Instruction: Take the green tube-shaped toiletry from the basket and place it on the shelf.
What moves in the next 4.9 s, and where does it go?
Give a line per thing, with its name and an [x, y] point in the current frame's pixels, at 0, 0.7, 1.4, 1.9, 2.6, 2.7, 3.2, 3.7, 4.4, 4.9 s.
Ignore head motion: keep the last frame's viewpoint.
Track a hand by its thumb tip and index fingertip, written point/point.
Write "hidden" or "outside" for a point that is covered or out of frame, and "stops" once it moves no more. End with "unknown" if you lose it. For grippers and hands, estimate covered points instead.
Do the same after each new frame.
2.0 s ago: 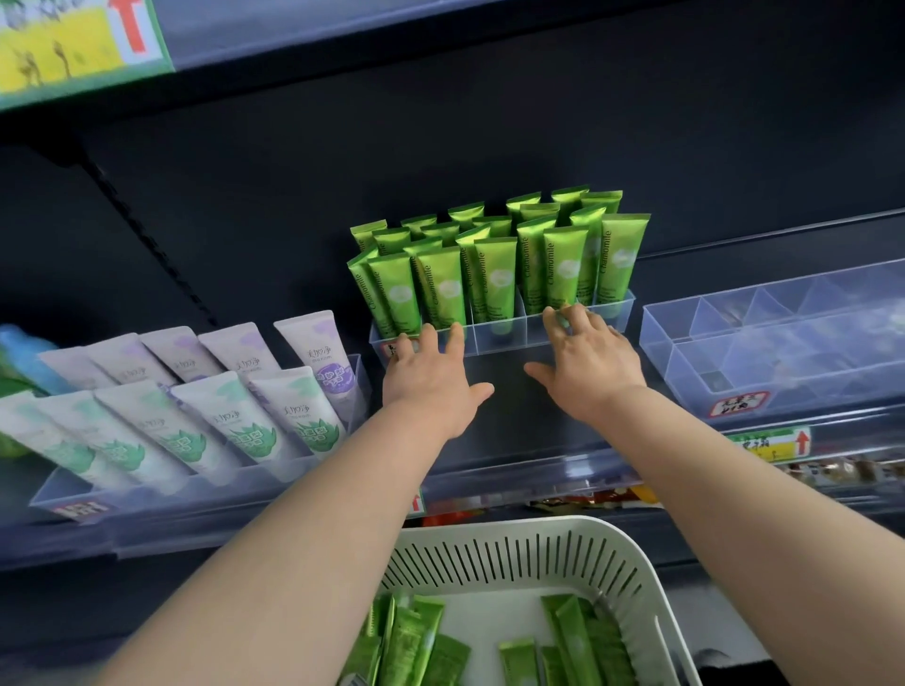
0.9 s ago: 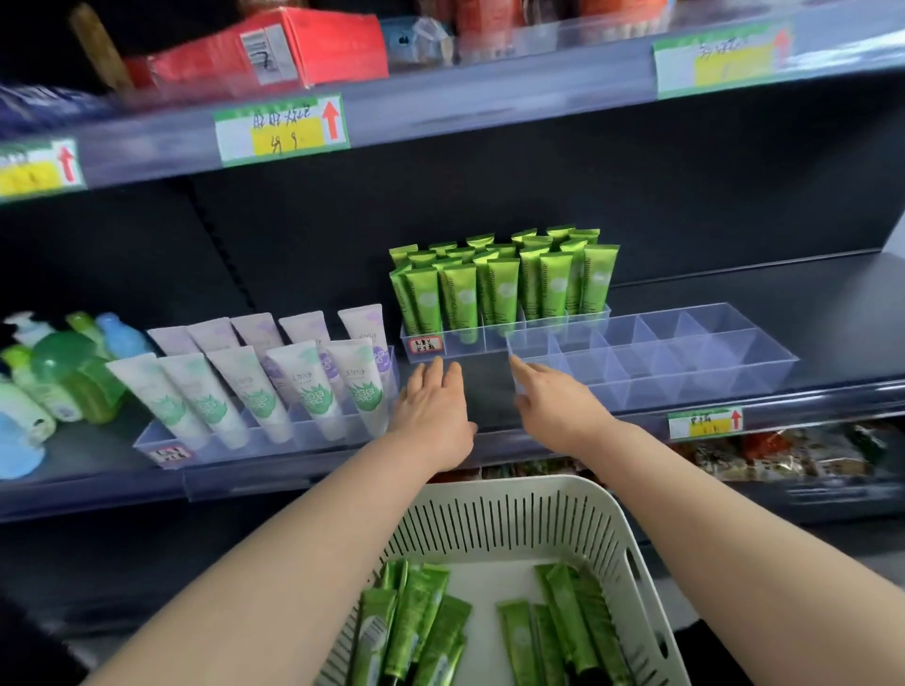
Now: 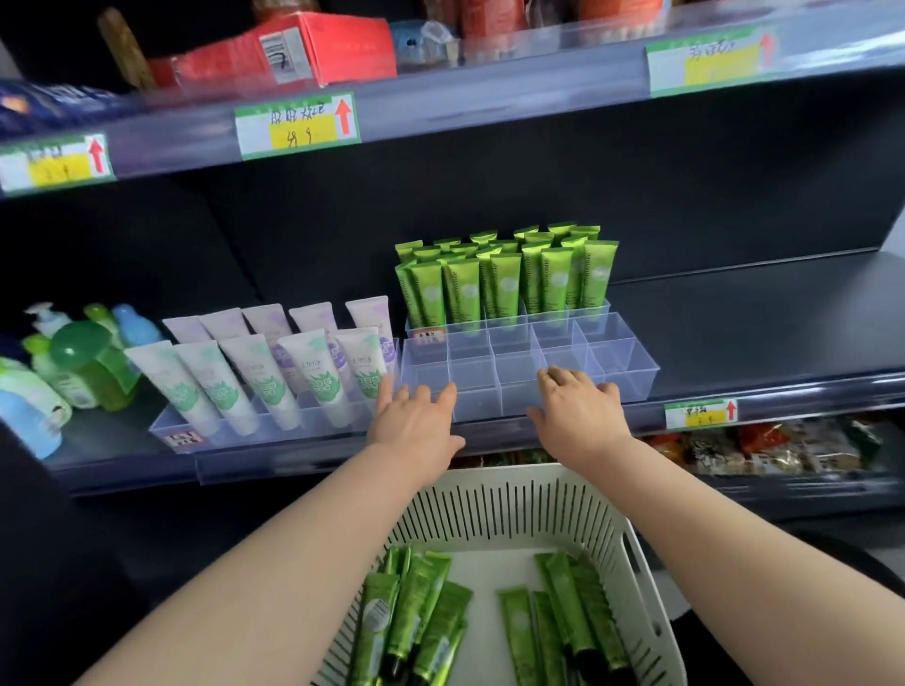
green tube with black cap: [443, 627] [443, 627] [443, 627] [443, 627] [458, 602] [457, 599] [483, 629] [454, 623] [520, 431] [588, 273]
green tube with black cap: [570, 608] [570, 608] [570, 608] [549, 579] [534, 587] [544, 586] [535, 577] [544, 558] [566, 440] [650, 308]
left hand: [466, 429]/[453, 376] [460, 546]/[472, 515] [434, 613]/[446, 582] [440, 624]/[452, 595] [434, 614]/[450, 613] [446, 619]/[454, 604] [462, 635]/[476, 606] [469, 612]/[463, 597] [518, 406]/[511, 408] [584, 249]/[585, 228]
right hand: [530, 402]/[542, 365] [565, 537]/[546, 517] [561, 604]/[548, 543] [543, 603]/[541, 550] [511, 565]/[512, 544] [516, 560]/[524, 547] [524, 545]/[513, 516] [534, 531]/[527, 501] [562, 409]/[570, 391] [676, 270]/[673, 250]

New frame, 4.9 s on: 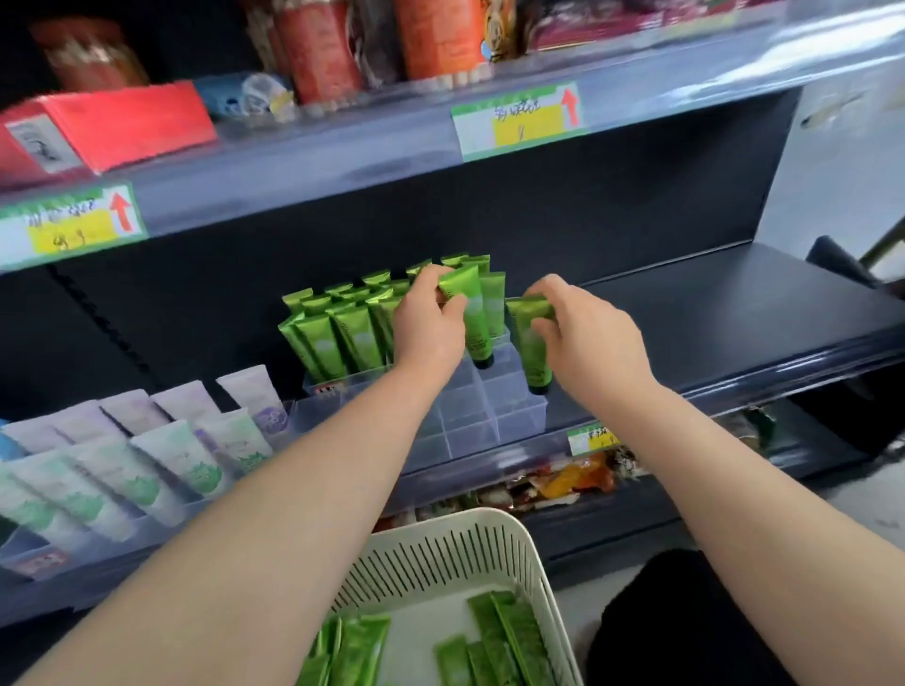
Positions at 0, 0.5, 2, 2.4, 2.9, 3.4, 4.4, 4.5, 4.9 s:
green tube with black cap: [471, 314] [480, 338] stops
green tube with black cap: [533, 344] [508, 325] [518, 333] stops
green tube with black cap: outside outside outside outside outside outside [385, 590] [390, 550] [396, 368]
green tube with black cap: [454, 662] [454, 662] [454, 662] [454, 662] [454, 662] outside [453, 573] [464, 544] [466, 394]
left hand: [457, 295]/[456, 273] [467, 317]/[472, 297] [395, 507]/[407, 469] [374, 640]/[392, 598] [363, 683]/[376, 634] outside/[399, 676] [376, 547]/[386, 545] [373, 504]/[383, 502] [367, 324]/[377, 320]
right hand: [540, 314]/[535, 294] [517, 294]/[506, 274] [469, 510]/[444, 483] [487, 642]/[483, 632] [461, 684]/[440, 636] [441, 679]/[432, 663] [450, 551]/[439, 539] [458, 517]/[449, 505] [471, 360]/[456, 348]

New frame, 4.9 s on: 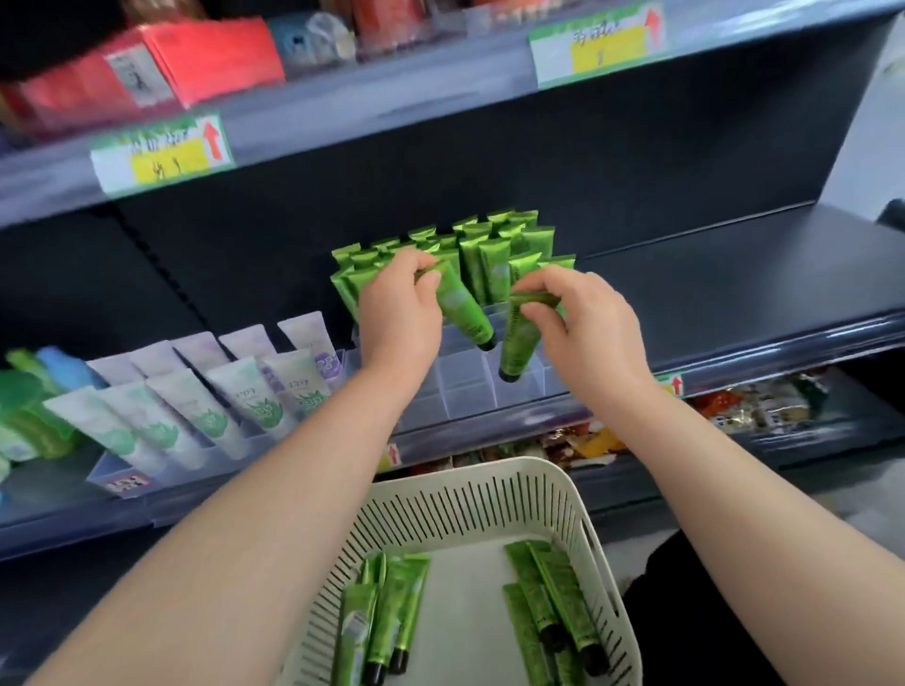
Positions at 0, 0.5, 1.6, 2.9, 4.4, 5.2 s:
green tube with black cap: [460, 304] [488, 304] [482, 313] stops
green tube with black cap: [522, 337] [532, 319] [499, 310] [504, 329] stops
left hand: [427, 267]/[436, 263] [472, 262]/[485, 257] [433, 331]/[453, 308] [357, 633]/[366, 610] [410, 606]/[415, 574] [426, 594]/[435, 569]
right hand: [531, 301]/[516, 289] [541, 279]/[527, 268] [499, 273]/[484, 267] [463, 584]/[438, 574] [458, 603]/[465, 583] [514, 614]/[486, 592]

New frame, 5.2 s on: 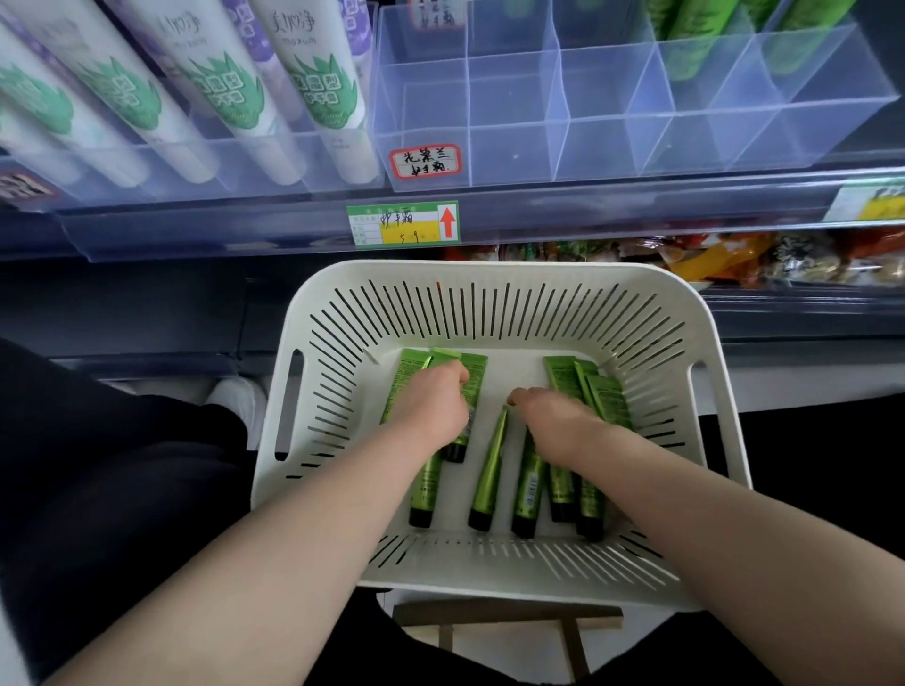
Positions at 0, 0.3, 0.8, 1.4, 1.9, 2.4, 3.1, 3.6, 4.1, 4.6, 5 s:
green tube with black cap: [489, 474] [489, 474] [484, 465] [482, 459] [550, 277] outside outside stops
green tube with black cap: hidden hidden [541, 444] [551, 403] [616, 277] outside outside outside outside [617, 11] [617, 11]
left hand: [451, 395]/[463, 371] [451, 389]/[463, 367] [492, 412]/[498, 400] [493, 414]/[496, 396] [523, 207]/[540, 176] outside outside outside outside [436, 267]/[470, 246] [400, 391]/[416, 366]
right hand: [547, 431]/[515, 402] [540, 426]/[523, 414] [552, 406]/[553, 397] [579, 382]/[572, 358] [699, 201]/[645, 196] outside outside outside outside [542, 306]/[516, 281] [518, 411]/[480, 389]

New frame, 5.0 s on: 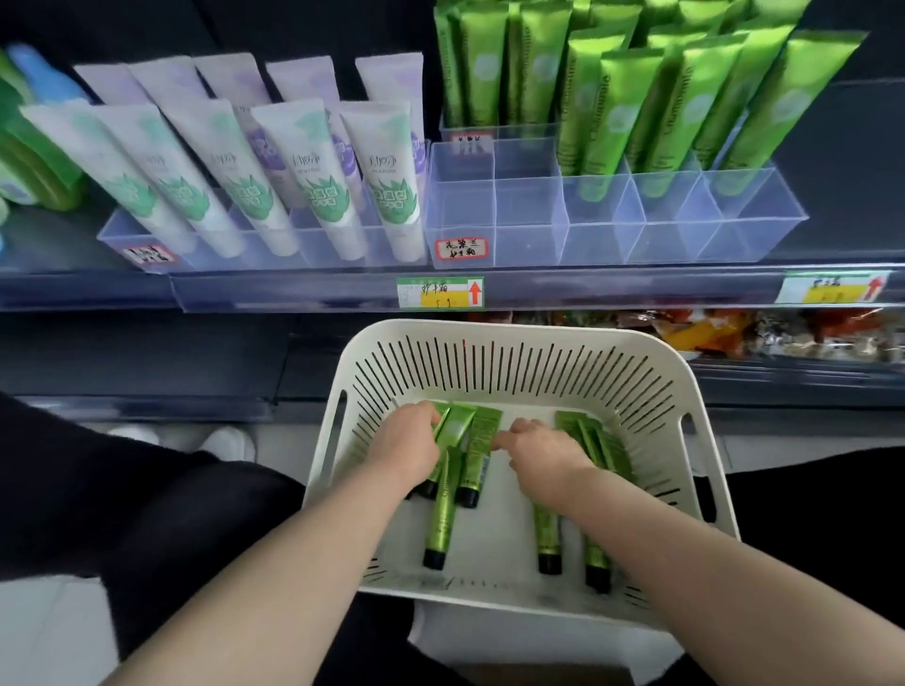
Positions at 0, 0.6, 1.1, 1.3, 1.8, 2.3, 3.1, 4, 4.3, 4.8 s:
green tube with black cap: [443, 509] [443, 509] [443, 509] [443, 509] [443, 509] [434, 519] [532, 311] [545, 106] [530, 85] [530, 85]
green tube with black cap: [478, 455] [496, 434] [514, 472] [509, 474] [527, 514] [529, 482] [612, 334] [692, 103] [660, 101] [550, 58]
left hand: [424, 435]/[438, 414] [428, 438]/[441, 418] [429, 436]/[442, 415] [425, 439]/[441, 416] [443, 450]/[460, 427] [451, 456]/[459, 451] [505, 233]/[517, 230] [537, 21]/[556, 22] [514, 19]/outside [445, 119]/[491, 85]
right hand: [530, 458]/[495, 437] [494, 475]/[504, 452] [525, 458]/[526, 432] [523, 457]/[506, 406] [515, 476]/[511, 455] [525, 450]/[513, 437] [628, 283]/[606, 257] [705, 43]/[679, 10] [675, 36]/[650, 5] outside

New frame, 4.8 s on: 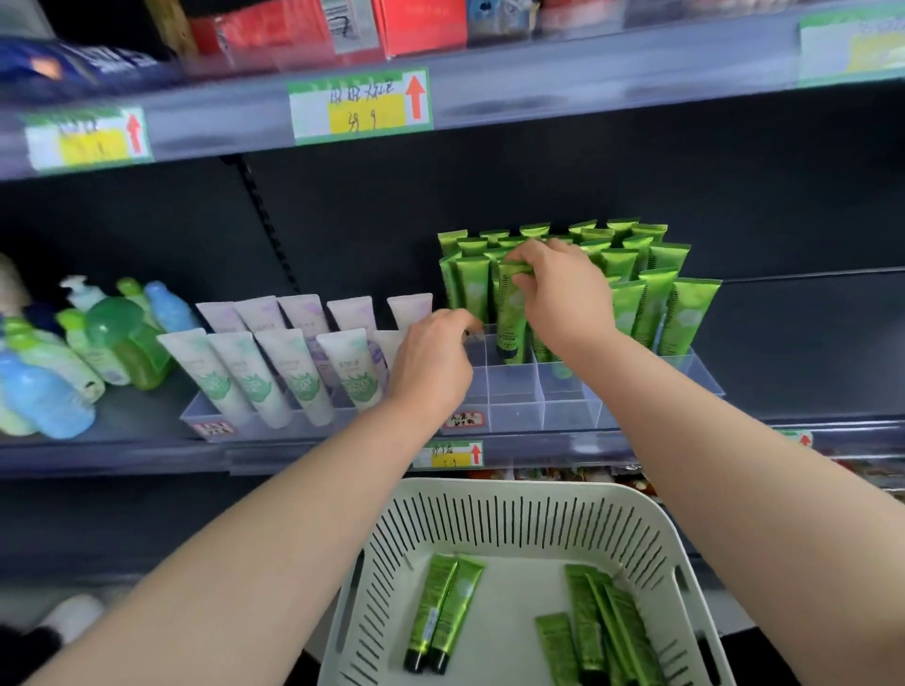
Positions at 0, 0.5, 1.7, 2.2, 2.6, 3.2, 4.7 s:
green tube with black cap: [512, 311] [517, 336] [516, 366] stops
green tube with black cap: [455, 614] [455, 614] [455, 614] [490, 663] [488, 676] outside [567, 624]
green tube with black cap: [430, 611] [430, 611] [430, 611] [481, 630] [481, 628] [459, 657] [502, 664]
left hand: [447, 339]/[478, 317] [446, 361]/[482, 342] [429, 594]/[436, 595] [449, 623]/[454, 593] [475, 641]/[469, 616] [422, 615]/[436, 594] outside/[490, 625]
right hand: [524, 269]/[511, 250] [534, 306]/[508, 283] [547, 616]/[521, 592] [522, 620]/[512, 584] [509, 642]/[524, 608] [508, 660]/[503, 616] [555, 599]/[552, 584]

